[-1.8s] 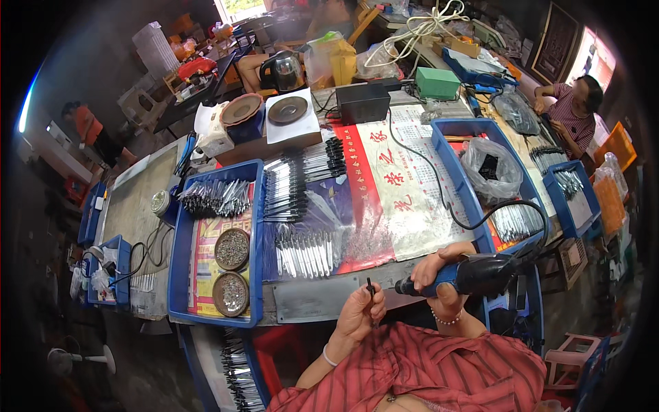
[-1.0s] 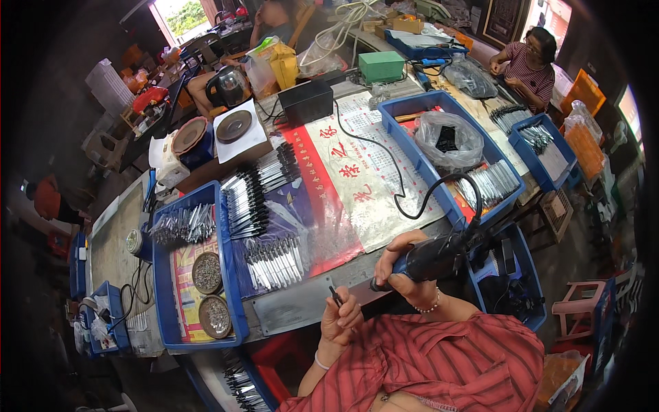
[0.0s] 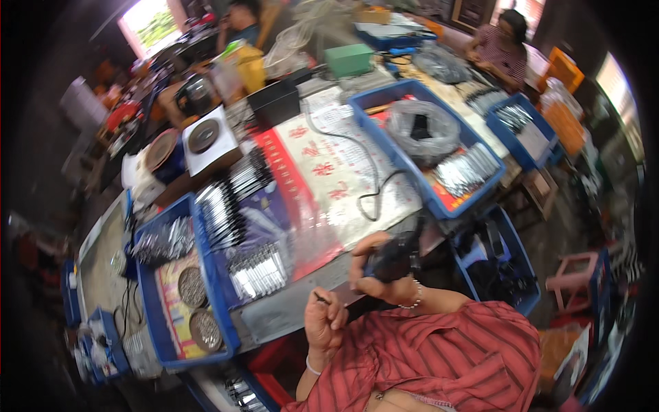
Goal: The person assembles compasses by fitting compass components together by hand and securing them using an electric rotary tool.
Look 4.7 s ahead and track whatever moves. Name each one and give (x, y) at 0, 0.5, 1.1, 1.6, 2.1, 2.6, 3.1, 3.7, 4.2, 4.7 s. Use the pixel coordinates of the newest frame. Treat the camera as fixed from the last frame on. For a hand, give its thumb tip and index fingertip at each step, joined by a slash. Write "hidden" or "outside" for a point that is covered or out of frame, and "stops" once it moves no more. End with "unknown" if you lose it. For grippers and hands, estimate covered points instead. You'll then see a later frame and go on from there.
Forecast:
blue and black electric rotary tool: (391, 262) (384, 263) (359, 261) (357, 268) (356, 274) (358, 266) (357, 263) (360, 271) (368, 267) (382, 257)
silver compass with black head: (325, 303) (337, 299) (339, 296) (345, 292) (344, 295) (338, 295) (338, 293) (340, 298) (348, 297) (357, 317)
left hand: (316, 302)/(329, 304) (336, 298)/(336, 300) (339, 295)/(339, 294) (346, 292)/(344, 291) (346, 293)/(344, 293) (341, 293)/(338, 293) (340, 292)/(337, 291) (343, 297)/(340, 296) (348, 296)/(347, 295) (358, 314)/(358, 311)
right hand: (354, 285)/(354, 253) (351, 287)/(352, 254) (345, 287)/(342, 261) (357, 288)/(354, 266) (357, 294)/(353, 272) (358, 289)/(351, 274) (357, 287)/(351, 272) (357, 292)/(352, 277) (365, 292)/(362, 277) (369, 280)/(365, 266)

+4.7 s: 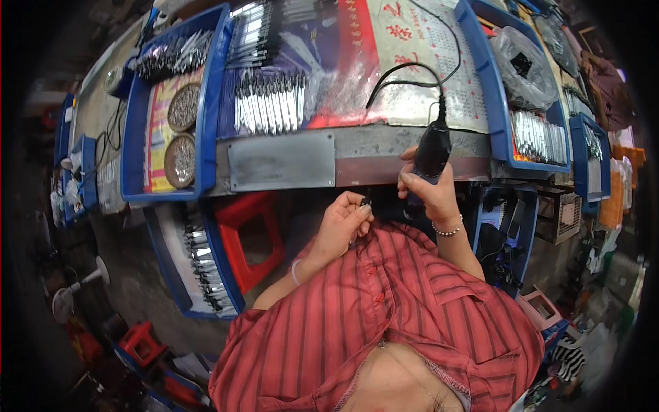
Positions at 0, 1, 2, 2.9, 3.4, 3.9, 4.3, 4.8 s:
blue and black electric rotary tool: (429, 160) (388, 167) (404, 167) (397, 210) (389, 209) (386, 212) (396, 210) (393, 209)
silver compass with black head: (362, 210) (359, 210) (364, 205) (365, 199) stops
left hand: (366, 208)/(366, 204) (358, 198)/(366, 202) (362, 202)/(376, 206) (367, 199)/(372, 212) (369, 199)/(372, 214) (371, 202)/(375, 217) (370, 199)/(380, 201) (368, 201)/(380, 205)
right hand: (402, 176)/(404, 159) (369, 191)/(369, 172) (380, 189)/(381, 164) (380, 248)/(383, 180) (363, 246)/(366, 188) (354, 239)/(364, 194) (376, 248)/(376, 181) (370, 241)/(376, 184)

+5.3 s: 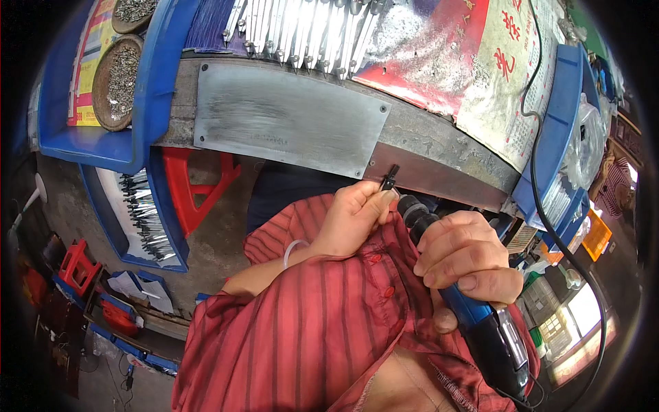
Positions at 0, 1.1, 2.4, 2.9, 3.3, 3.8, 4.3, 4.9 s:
blue and black electric rotary tool: (468, 301) (457, 143) (464, 173) (464, 173) (453, 172) (572, 264) (503, 311) (471, 305)
silver compass with black head: (386, 185) (376, 193) (365, 202) (378, 212) (360, 196) (373, 194) (379, 181) (382, 182)
left hand: (389, 193)/(395, 203) (375, 206)/(380, 200) (368, 205)/(377, 198) (386, 210)/(397, 208) (356, 203)/(370, 199) (377, 200)/(383, 206) (385, 187)/(395, 192) (387, 189)/(386, 207)
right hand: (435, 332)/(471, 282) (433, 150)/(465, 126) (363, 228)/(361, 232) (374, 234)/(367, 244) (446, 179)/(470, 146) (563, 276)/(599, 212) (469, 336)/(538, 295) (430, 327)/(493, 291)

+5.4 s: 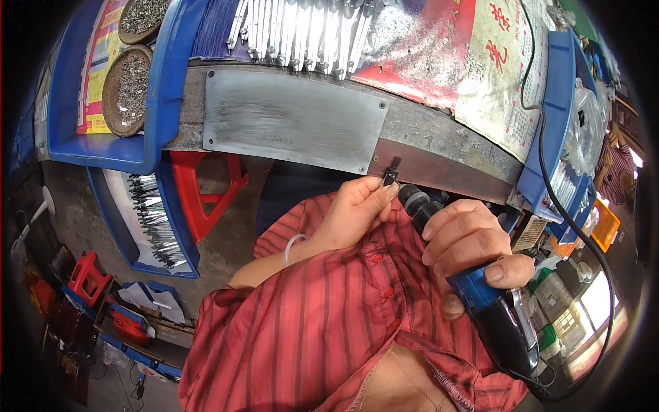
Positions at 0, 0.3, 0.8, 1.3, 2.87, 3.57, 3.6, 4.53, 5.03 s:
blue and black electric rotary tool: (476, 285) (466, 287) (482, 283) (479, 281) (501, 211) (532, 250) (540, 257) (553, 279) (554, 270)
silver compass with black head: (388, 180) (389, 181) (388, 180) (388, 181) (409, 197) (372, 185) (371, 179) (363, 26) (375, 41)
left hand: (393, 184)/(388, 209) (392, 187)/(388, 210) (394, 188)/(395, 206) (396, 187)/(397, 207) (396, 204)/(415, 198) (387, 199)/(380, 186) (381, 195)/(374, 182) (372, 29)/(366, 4) (472, 140)/(521, 142)
right hand: (438, 316)/(499, 272) (424, 308)/(464, 269) (451, 314)/(493, 265) (443, 314)/(491, 265) (481, 225)/(461, 176) (524, 255)/(522, 202) (534, 263)/(534, 209) (541, 291)/(549, 241) (535, 280)/(541, 230)

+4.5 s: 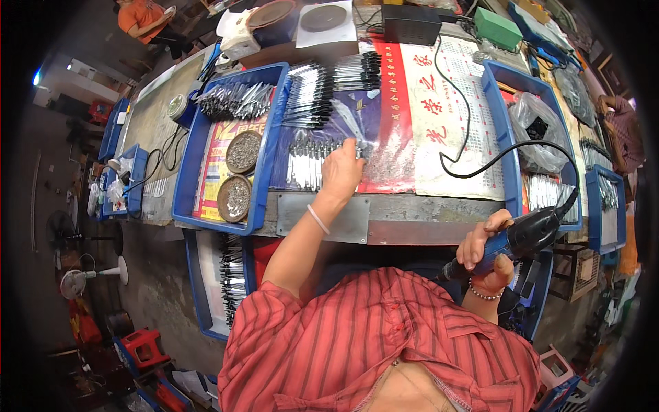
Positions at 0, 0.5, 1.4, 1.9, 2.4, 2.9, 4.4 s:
blue and black electric rotary tool: (505, 244) (501, 239) (479, 245) (471, 239) (464, 234) (466, 223) (521, 227)
left hand: (360, 160)/(353, 146) (356, 185)/(362, 174) unknown
right hand: (502, 262)/(492, 224) (491, 256)/(482, 221) (463, 264)/(457, 228) (452, 264)/(445, 228) (442, 258)/(438, 225) (449, 241)/(443, 208) (528, 235)/(520, 196)

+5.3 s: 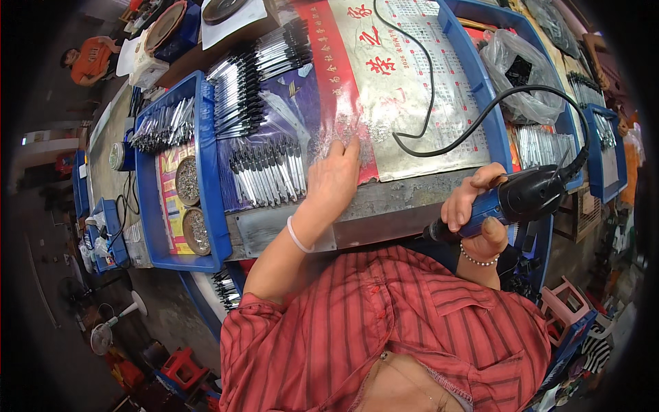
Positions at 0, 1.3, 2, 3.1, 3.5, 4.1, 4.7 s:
blue and black electric rotary tool: (499, 204) (484, 206) (477, 206) (464, 222) (465, 238) (459, 252) (466, 256)
silver compass with black head: hidden (287, 69) (301, 71) (321, 76) (343, 196) (356, 249) (356, 250)
left hand: (358, 163)/(355, 143) (300, 83)/(295, 71) (309, 73)/(305, 70) (335, 77)/(326, 70) (359, 195)/(357, 185) (365, 243)/(368, 238) (365, 246)/(368, 241)
right hand: (490, 226)/(479, 177) (468, 230)/(459, 182) (465, 222)/(458, 181) (450, 239)/(445, 194) (450, 260)/(446, 209) (449, 269)/(442, 217) (455, 274)/(449, 220)

